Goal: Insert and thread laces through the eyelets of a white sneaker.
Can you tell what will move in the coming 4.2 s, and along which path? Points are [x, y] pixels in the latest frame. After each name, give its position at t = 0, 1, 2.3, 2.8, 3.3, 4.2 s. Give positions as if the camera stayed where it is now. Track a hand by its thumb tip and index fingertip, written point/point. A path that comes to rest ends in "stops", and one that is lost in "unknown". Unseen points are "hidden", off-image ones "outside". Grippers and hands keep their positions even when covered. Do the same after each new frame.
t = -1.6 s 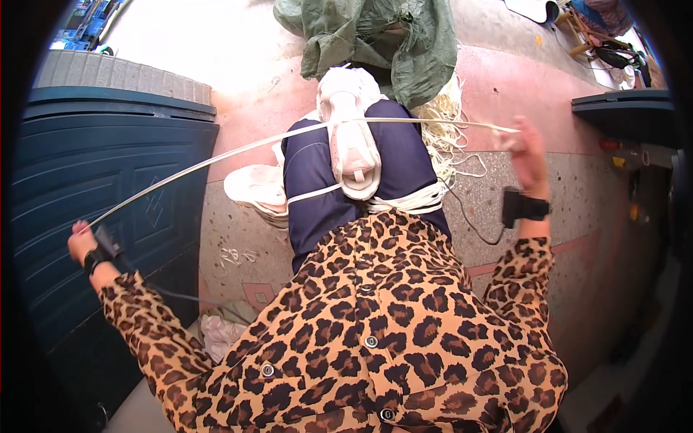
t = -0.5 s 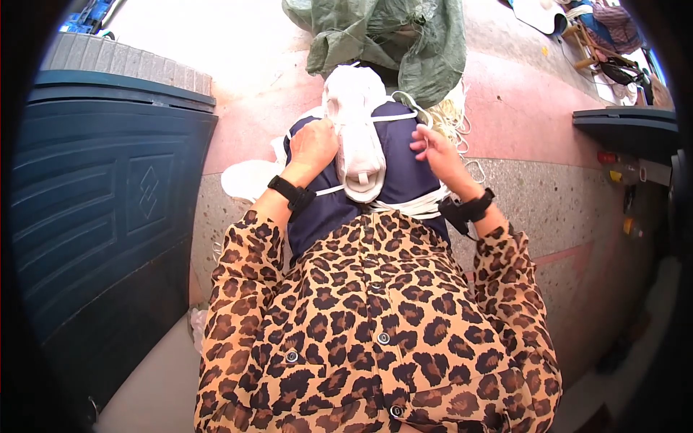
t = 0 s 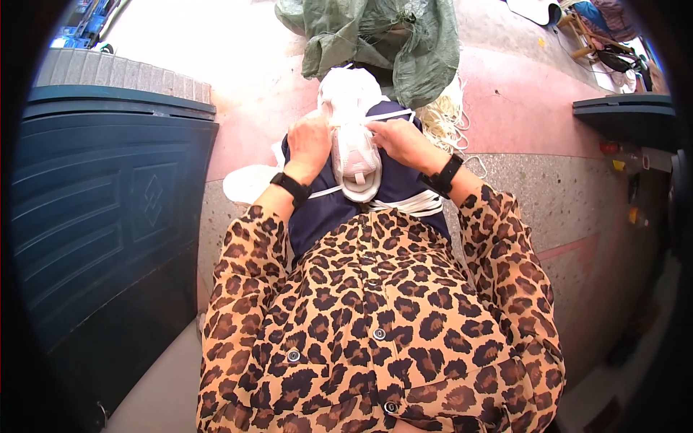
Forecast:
white shoelace: [357, 120] [350, 123] [350, 126] [347, 125] [340, 125] [361, 125]
left hand: [337, 130]/[327, 131] [332, 138]/[332, 136] [333, 138]/[331, 134] [335, 136]/[335, 133] [334, 132]/[335, 132] [361, 130]/[358, 131]
right hand: [380, 138]/[376, 133] [365, 123]/[366, 122] [370, 135]/[367, 132] [367, 134]/[364, 129] [347, 137]/[351, 133] [367, 122]/[356, 122]

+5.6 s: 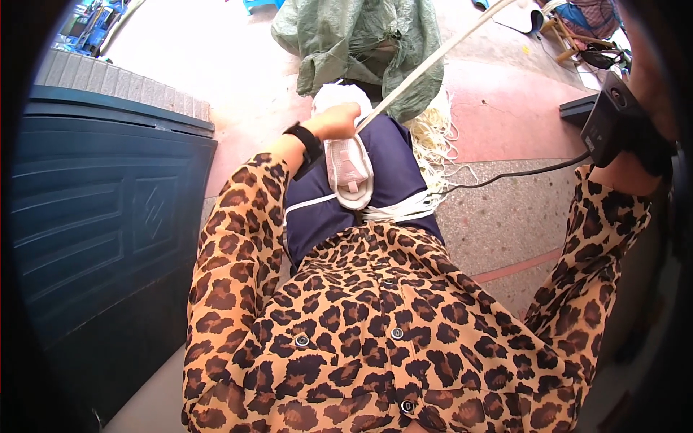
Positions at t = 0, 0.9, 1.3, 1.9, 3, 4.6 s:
white shoelace: [370, 116] [356, 112] [337, 136] [343, 140] [343, 143] [370, 133]
left hand: [352, 126]/[357, 118] [364, 124]/[369, 108] [122, 154]/[126, 153] [320, 147]/[323, 151] [335, 160]/[322, 155] [345, 136]/[336, 130]

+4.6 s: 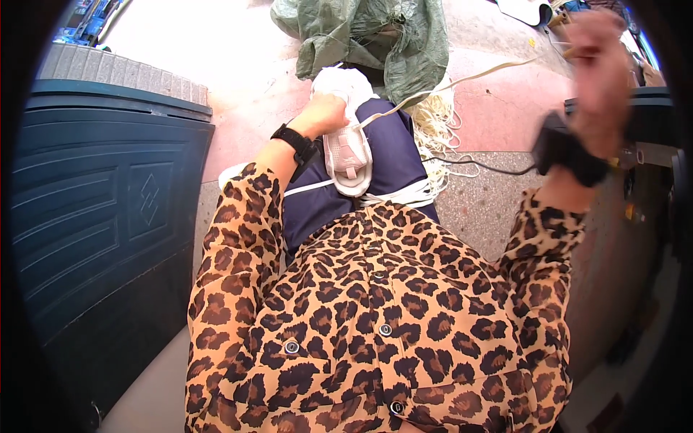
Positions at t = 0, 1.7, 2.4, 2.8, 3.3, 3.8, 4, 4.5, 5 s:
white shoelace: [370, 119] [370, 104] [344, 129] [344, 129] [344, 128] [347, 129] [348, 129] [349, 130] [353, 127]
left hand: [347, 120]/[337, 114] [269, 75]/[274, 84] [316, 125]/[313, 141] [318, 141]/[312, 141] [319, 137]/[319, 145] [330, 138]/[323, 141] [335, 144]/[322, 146] [328, 148]/[331, 139] [339, 125]/[338, 123]
right hand: [587, 14]/[601, 42] [611, 15]/[608, 13] [373, 127]/[374, 129] [369, 129]/[370, 129] [369, 129]/[374, 129] [368, 132]/[375, 132] [367, 140]/[374, 135] [371, 133]/[371, 131] [368, 137]/[362, 132]

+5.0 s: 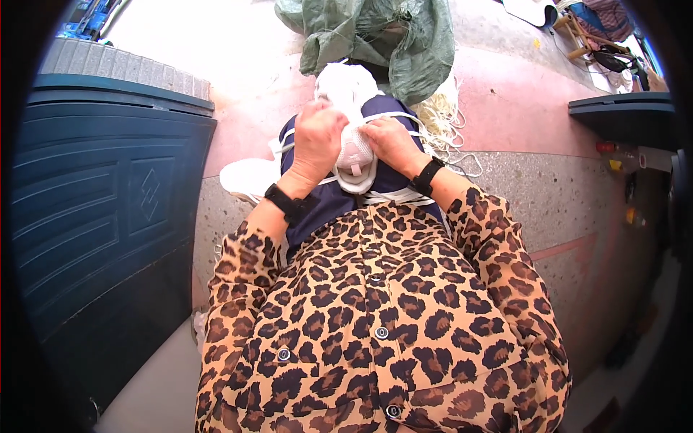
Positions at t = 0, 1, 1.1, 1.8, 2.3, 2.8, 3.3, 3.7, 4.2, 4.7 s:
white shoelace: [355, 126] [353, 126] [353, 127] [348, 133] [356, 129] [352, 136] [349, 133] [346, 129] [329, 132] [324, 137]
left hand: [341, 124]/[340, 122] [339, 142]/[337, 139] [342, 141]/[338, 139] [344, 138]/[339, 132] [355, 144]/[354, 131] [351, 157]/[350, 147] [341, 151]/[347, 142] [337, 137]/[341, 118] [265, 139]/[262, 136] [138, 169]/[143, 170]
right hand: [370, 137]/[365, 131] [358, 125]/[359, 121] [361, 130]/[361, 123] [358, 138]/[356, 128] [360, 131]/[361, 129] [363, 139]/[358, 135] [360, 137]/[355, 132] [357, 135]/[352, 127] [375, 111]/[367, 107] [372, 132]/[369, 125]

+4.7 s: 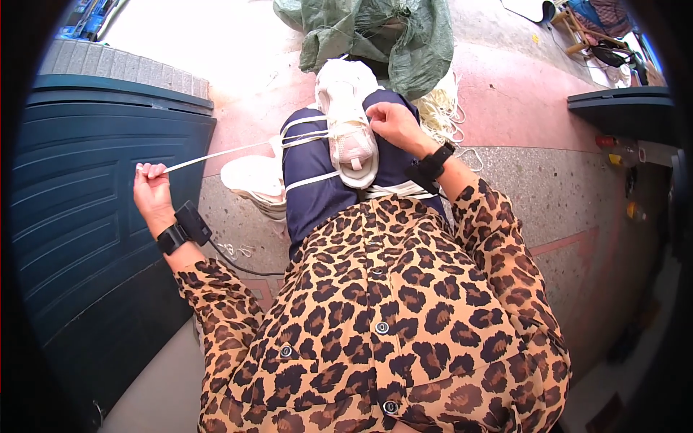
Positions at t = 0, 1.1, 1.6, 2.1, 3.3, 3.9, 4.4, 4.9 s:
white shoelace: [325, 130] [360, 131] [337, 129] [350, 128] [351, 127] [350, 124] [357, 124] [347, 128]
left hand: [138, 163]/[143, 165] [314, 114]/[313, 120] [176, 105]/[176, 101] [326, 141]/[324, 141] [335, 149]/[328, 149] [330, 128]/[324, 124] [327, 143]/[326, 141] [335, 130]/[327, 131]
right hand: [373, 126]/[370, 118] [565, 145]/[562, 145] [379, 146]/[387, 149] [388, 129]/[386, 129] [379, 137]/[383, 134] [374, 134]/[372, 131] [389, 101]/[387, 104] [364, 121]/[361, 118]

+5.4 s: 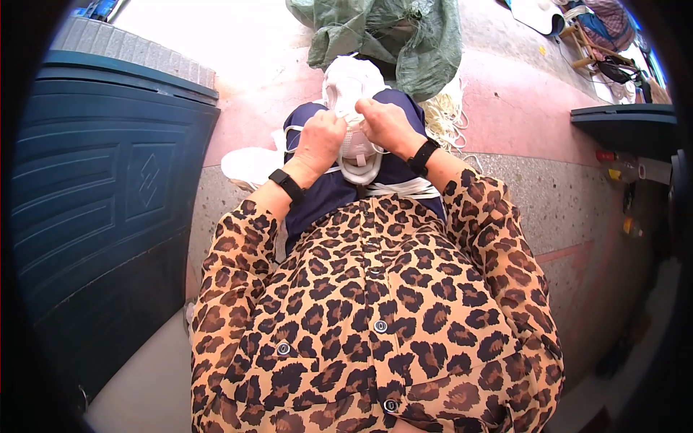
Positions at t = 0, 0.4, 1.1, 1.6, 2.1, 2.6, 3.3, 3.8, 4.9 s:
white shoelace: [353, 121] [351, 124] [361, 120] [360, 122] [358, 120] [341, 129] [348, 127] [360, 126] [370, 133]
left hand: [337, 130]/[336, 131] [334, 138]/[333, 139] [355, 123]/[356, 121] [354, 131]/[359, 128] [342, 126]/[343, 120] [311, 141]/[309, 142] [329, 135]/[327, 137] [320, 127]/[318, 122] [348, 90]/[359, 87]
right hand: [365, 122]/[362, 113] [369, 125]/[368, 121] [368, 112]/[361, 109] [360, 125]/[357, 124] [365, 124]/[359, 111] [362, 140]/[363, 141] [345, 142]/[346, 139] [454, 92]/[452, 109] [416, 145]/[413, 140]

